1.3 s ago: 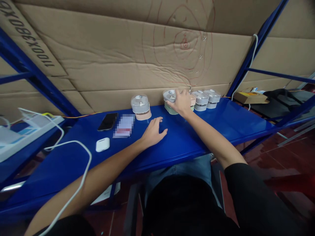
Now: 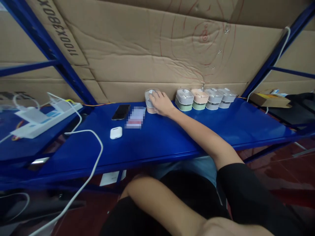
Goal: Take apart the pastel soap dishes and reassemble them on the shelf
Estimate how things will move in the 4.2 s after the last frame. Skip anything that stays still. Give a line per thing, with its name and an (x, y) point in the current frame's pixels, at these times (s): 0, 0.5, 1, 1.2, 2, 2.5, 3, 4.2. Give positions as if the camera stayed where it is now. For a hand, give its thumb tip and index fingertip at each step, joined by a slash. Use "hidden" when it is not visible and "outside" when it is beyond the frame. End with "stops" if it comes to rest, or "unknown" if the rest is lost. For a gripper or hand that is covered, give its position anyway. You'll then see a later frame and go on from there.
grey slotted soap tray: (150, 99) (161, 97) (180, 124) (181, 125) (179, 116) (166, 114) (184, 125) (185, 126)
clear soap dish lid: (150, 94) (162, 92) (180, 120) (181, 121) (197, 108) (196, 113) (198, 110) (191, 115)
cream soap dish base: hidden hidden hidden hidden (182, 128) (182, 128) (182, 128) (187, 134)
right hand: (155, 105)/(149, 95) (169, 106)/(165, 91) (186, 133)/(182, 118) (182, 137)/(176, 116) (191, 114)/(193, 107) (194, 124)/(191, 109) (193, 117)/(195, 106) (189, 125)/(183, 111)

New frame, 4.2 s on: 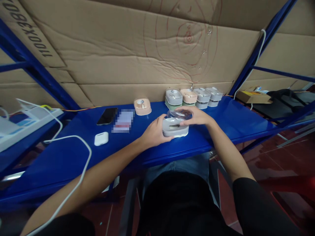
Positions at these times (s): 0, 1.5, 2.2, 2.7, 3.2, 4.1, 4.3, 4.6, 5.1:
grey slotted soap tray: (175, 127) (167, 119) (159, 106) stops
clear soap dish lid: (180, 116) (166, 115) (158, 102) stops
cream soap dish base: (178, 135) (169, 128) hidden hidden hidden hidden hidden hidden hidden
peach slotted soap tray: (143, 107) (143, 107) (141, 105) (146, 111) (166, 125) (177, 128) (168, 116) (160, 118) (175, 125)
clear soap dish lid: (142, 103) (142, 103) (141, 102) (145, 107) (165, 121) (187, 114) (188, 114) (187, 115) hidden
left hand: (172, 137)/(168, 115) (161, 125)/(159, 118) (154, 117)/(152, 105) (153, 114)/(145, 106) unknown
right hand: (179, 126)/(172, 113) (174, 126)/(172, 115) (171, 128)/(166, 122) (171, 127)/(167, 121) (170, 127)/(167, 114) (185, 121)/(186, 111) stops

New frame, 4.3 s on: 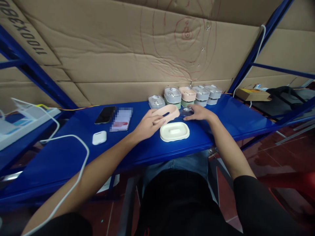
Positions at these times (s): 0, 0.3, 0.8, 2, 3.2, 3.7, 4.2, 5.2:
grey slotted soap tray: (157, 103) (157, 103) (157, 103) (157, 103) (157, 103) (157, 103) (159, 104) (163, 106)
peach slotted soap tray: (166, 114) (159, 117) (174, 123) (172, 123) (149, 92) (158, 95) stops
clear soap dish lid: (187, 112) (186, 113) hidden (173, 118) (148, 88) (157, 91) stops
left hand: (164, 122)/(166, 120) (161, 123)/(157, 125) (171, 135)/(172, 126) (171, 136)/(164, 110) (153, 101)/(141, 87) (164, 98)/(150, 89) (163, 103)/(152, 91) (157, 96)/(153, 98)

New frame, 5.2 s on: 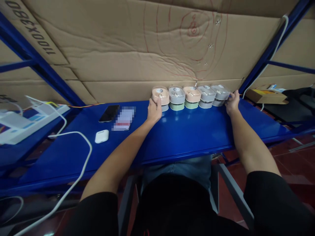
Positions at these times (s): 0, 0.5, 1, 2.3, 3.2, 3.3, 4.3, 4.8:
grey soap dish with clear lid: (177, 95) (177, 94) (174, 93) (159, 94) stops
grey slotted soap tray: (165, 108) (166, 103) (163, 99) (147, 106) (145, 107) stops
peach slotted soap tray: (160, 96) (162, 95) (159, 92) (142, 95) stops
clear soap dish lid: (160, 92) (161, 91) (157, 88) (141, 91) stops
stacked pastel soap dishes: (192, 98) (192, 96) (189, 94) (176, 97) stops
grey slotted soap tray: (221, 94) (220, 91) (216, 88) (204, 92) (206, 94) (210, 91) (176, 122) (183, 125)
clear soap dish lid: (221, 89) (219, 87) (215, 83) (204, 86) (206, 89) (210, 87) (177, 116) (189, 112)
grey slotted soap tray: (219, 103) (218, 100) (215, 96) (204, 100) (207, 98) stops
left hand: (159, 96)/(155, 98) (159, 98)/(158, 99) (154, 98)/(155, 101) (139, 96)/(135, 97) (189, 130)/(191, 123) (185, 129)/(188, 122) (176, 132)/(171, 110) (179, 135)/(176, 112)
right hand: (236, 88)/(225, 92) (232, 87)/(221, 91) (226, 92)/(220, 94) (211, 93)/(210, 95) (201, 100)/(214, 90) (204, 97)/(219, 89) (183, 133)/(176, 111) (187, 123)/(183, 111)

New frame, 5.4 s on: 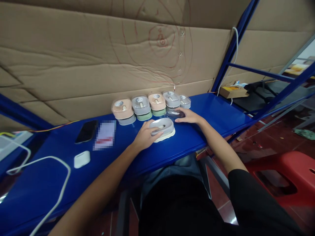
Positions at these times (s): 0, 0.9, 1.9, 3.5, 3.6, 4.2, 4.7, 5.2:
grey slotted soap tray: (162, 127) (135, 131) (126, 136) stops
clear soap dish lid: (176, 114) (173, 118) (170, 119) (177, 119) stops
cream soap dish base: (166, 136) (166, 136) (163, 133) (160, 130) (160, 130) (157, 132) stops
grey slotted soap tray: (185, 103) (185, 103) (185, 103) (188, 101) (192, 98) (172, 138) (171, 140) (175, 135)
clear soap dish lid: (185, 99) (185, 99) (185, 99) (188, 97) (193, 94) (173, 134) (176, 131) (198, 117)
cream soap dish base: hidden hidden hidden hidden hidden hidden (178, 148) (173, 137)
left hand: (161, 133)/(161, 130) (140, 136)/(132, 135) (167, 140)/(163, 130) (165, 135)/(168, 129) (167, 135)/(169, 128) (172, 148)/(169, 123) (173, 149)/(168, 122) (174, 144)/(177, 136)
right hand: (174, 122)/(172, 112) (172, 126)/(171, 114) (169, 128)/(169, 114) (185, 104)/(192, 97) (190, 100)/(196, 94) (184, 148)/(174, 125) (179, 143)/(174, 122) (193, 123)/(200, 112)

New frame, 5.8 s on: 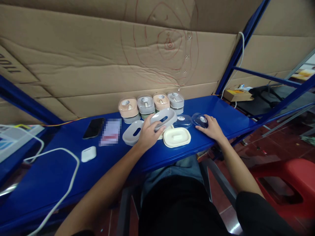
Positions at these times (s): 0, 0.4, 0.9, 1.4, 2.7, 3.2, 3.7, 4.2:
grey slotted soap tray: (163, 119) (158, 118) (156, 120) (156, 118) (177, 131) (180, 135) (185, 136) (196, 131)
clear soap dish lid: (200, 120) (203, 120) (202, 120) (185, 131) (206, 109) (203, 111) (203, 111) (207, 111)
cream soap dish base: (177, 137) (177, 137) (177, 137) (177, 137) (177, 137) (183, 143) (187, 144) (198, 139)
left hand: (163, 126)/(162, 124) (160, 124)/(156, 122) (159, 125)/(155, 123) (158, 123)/(155, 122) (175, 139)/(173, 135) (179, 146)/(178, 137) (182, 147)/(184, 133) (195, 141)/(193, 128)
right hand: (195, 127)/(202, 115) (197, 124)/(205, 116) (197, 124)/(205, 116) (184, 142)/(182, 122) (202, 115)/(208, 107) (199, 117)/(206, 109) (199, 117)/(206, 110) (203, 115)/(210, 110)

